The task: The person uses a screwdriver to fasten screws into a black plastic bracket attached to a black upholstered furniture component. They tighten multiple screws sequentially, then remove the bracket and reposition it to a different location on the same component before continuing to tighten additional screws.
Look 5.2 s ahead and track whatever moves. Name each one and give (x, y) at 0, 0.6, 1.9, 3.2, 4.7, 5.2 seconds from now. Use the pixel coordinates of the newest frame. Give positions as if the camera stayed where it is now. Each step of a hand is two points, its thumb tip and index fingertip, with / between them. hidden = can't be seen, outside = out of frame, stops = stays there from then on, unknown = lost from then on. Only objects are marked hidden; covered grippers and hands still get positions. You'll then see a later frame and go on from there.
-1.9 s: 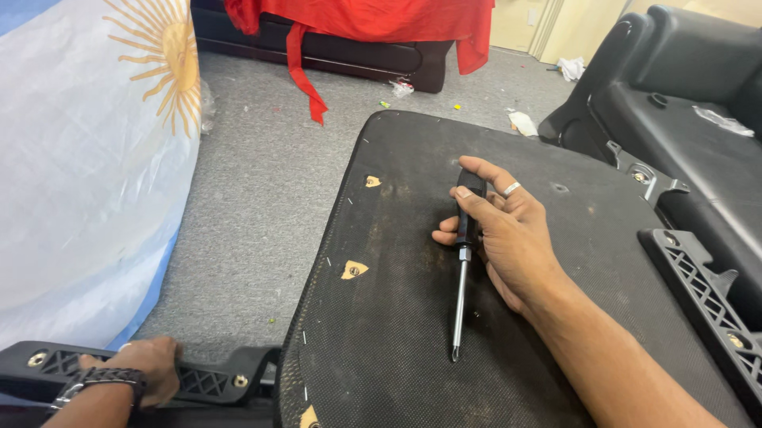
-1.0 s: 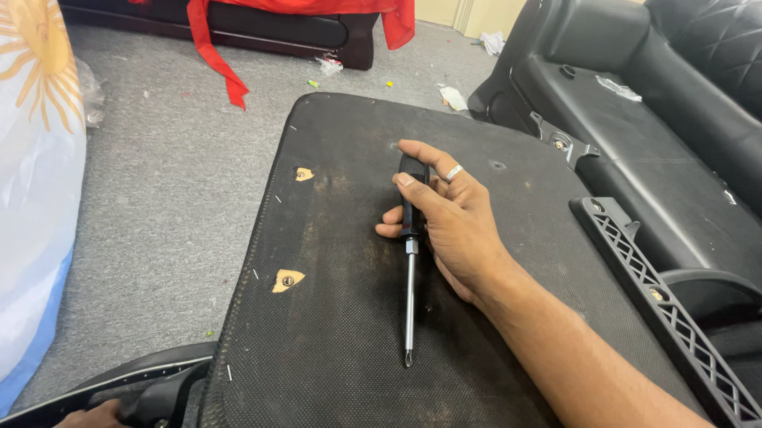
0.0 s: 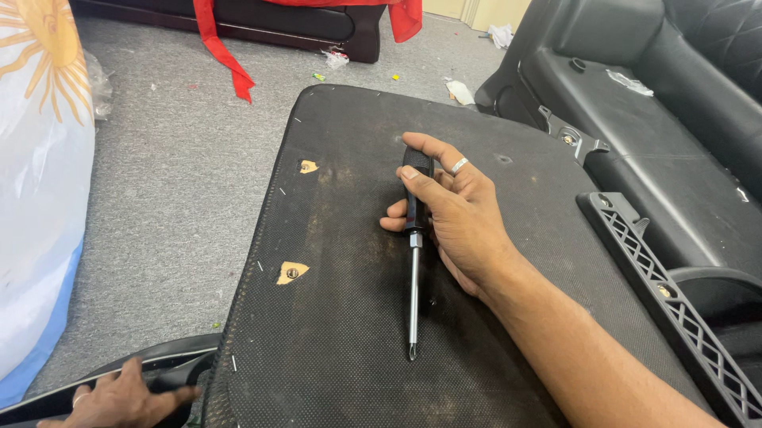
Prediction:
black-handled screwdriver: (416, 238) (411, 245) (476, 264) (508, 226) (572, 237) (701, 168)
black upholstered chair panel: (438, 267) (449, 277) (412, 281) (390, 263) (415, 269) (415, 269)
black plastic lattice armrest bracket: (176, 380) (185, 398) hidden hidden hidden hidden
black plastic lattice armrest bracket: (664, 291) (664, 291) (664, 291) (606, 265) (591, 261) (566, 233)
left hand: (193, 390)/(139, 369) (277, 183)/(295, 206) (382, 154)/(358, 121) (539, 152)/(512, 144) (563, 135)/(569, 146) (558, 182)/(552, 192)
right hand: (406, 171)/(403, 138) (403, 177)/(399, 146) (474, 200)/(465, 175) (559, 256)/(602, 251) (582, 209)/(597, 155) (706, 165)/outside

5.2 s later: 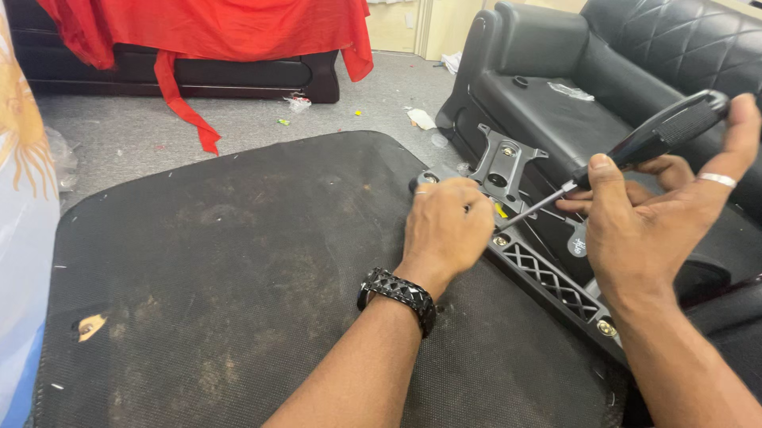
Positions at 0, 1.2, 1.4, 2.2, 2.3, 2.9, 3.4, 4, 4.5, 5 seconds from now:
black-handled screwdriver: (601, 170) (753, 256) (752, 247) (642, 193) (641, 188) (598, 172) (587, 171) (583, 175) (577, 178) (572, 188)
black plastic lattice armrest bracket: (501, 241) (496, 241) (485, 245) (434, 223) (428, 219) (419, 214) (419, 216) (424, 217) (424, 217) (432, 219)
left hand: (483, 196)/(484, 205) (651, 403)/(602, 312) (625, 391)/(578, 309) (557, 321)/(513, 257) (553, 309)/(508, 252) (544, 306)/(501, 246) (542, 307)/(502, 246) (541, 256)/(535, 251) (541, 260)/(534, 258) (532, 280)/(526, 262)
right hand: (605, 167)/(739, 116) (760, 237)/outside (747, 242)/outside (633, 193)/outside (631, 189)/outside (593, 172)/(704, 60) (583, 169)/(679, 62) (598, 108)/(653, 78) (610, 117)/(630, 73) (593, 116)/(616, 76)

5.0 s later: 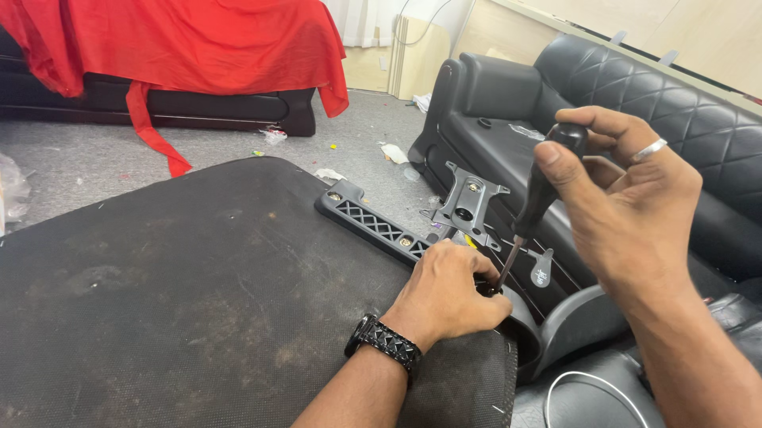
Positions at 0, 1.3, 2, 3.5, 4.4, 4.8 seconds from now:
black-handled screwdriver: (531, 214) (572, 211) (570, 208) (554, 204) (542, 203) (537, 202)
left hand: (500, 300)/(495, 284) (507, 281)/(497, 275) (509, 281)/(494, 270) (498, 279)/(489, 271) (509, 276)/(491, 265) (504, 275)/(495, 270)
right hand: (545, 151)/(563, 117) (612, 148)/(624, 119) (611, 152)/(610, 118) (596, 147)/(597, 110) (563, 139)/(566, 111) (560, 132)/(558, 104)

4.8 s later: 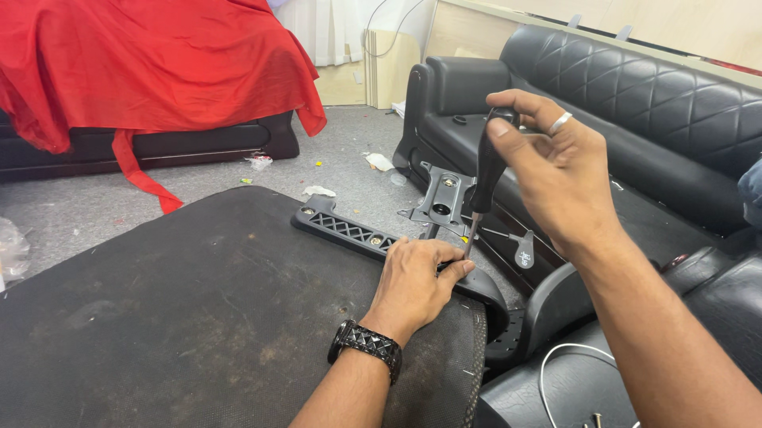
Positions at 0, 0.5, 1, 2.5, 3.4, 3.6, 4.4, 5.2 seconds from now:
black-handled screwdriver: (483, 193) (484, 192) (485, 193) (499, 195) (497, 190) (498, 188) (488, 189) (487, 190)
right hand: (491, 129)/(489, 104) (490, 132)/(489, 104) (500, 125)/(496, 105) (507, 130)/(517, 108) (515, 125)/(525, 99) (524, 122)/(520, 100) (505, 118)/(510, 93) (507, 122)/(505, 95)

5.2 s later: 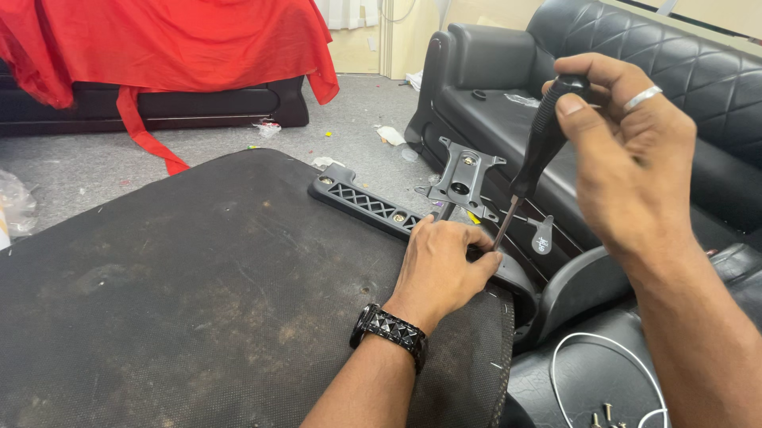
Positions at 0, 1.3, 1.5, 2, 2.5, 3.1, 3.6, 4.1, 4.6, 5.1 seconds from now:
right hand: (562, 95)/(560, 64) (559, 103)/(572, 74) (540, 112)/(570, 74) (547, 113)/(580, 77) (550, 107)/(562, 68) (551, 109)/(576, 70) (558, 107)/(580, 70) (578, 109)/(587, 68) (578, 104)/(585, 69) (574, 103)/(576, 69)

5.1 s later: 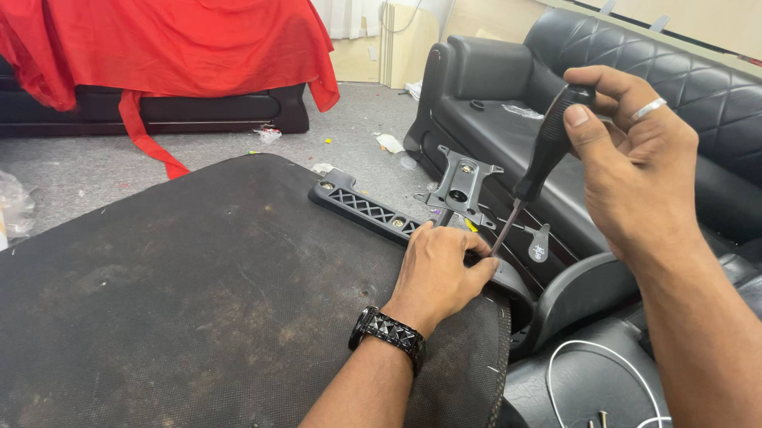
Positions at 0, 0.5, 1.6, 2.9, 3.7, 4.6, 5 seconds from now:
right hand: (568, 112)/(570, 79) (558, 115)/(568, 80) (557, 111)/(576, 80) (565, 111)/(565, 78) (562, 104)/(560, 79) (548, 115)/(557, 87) (547, 108)/(557, 76)

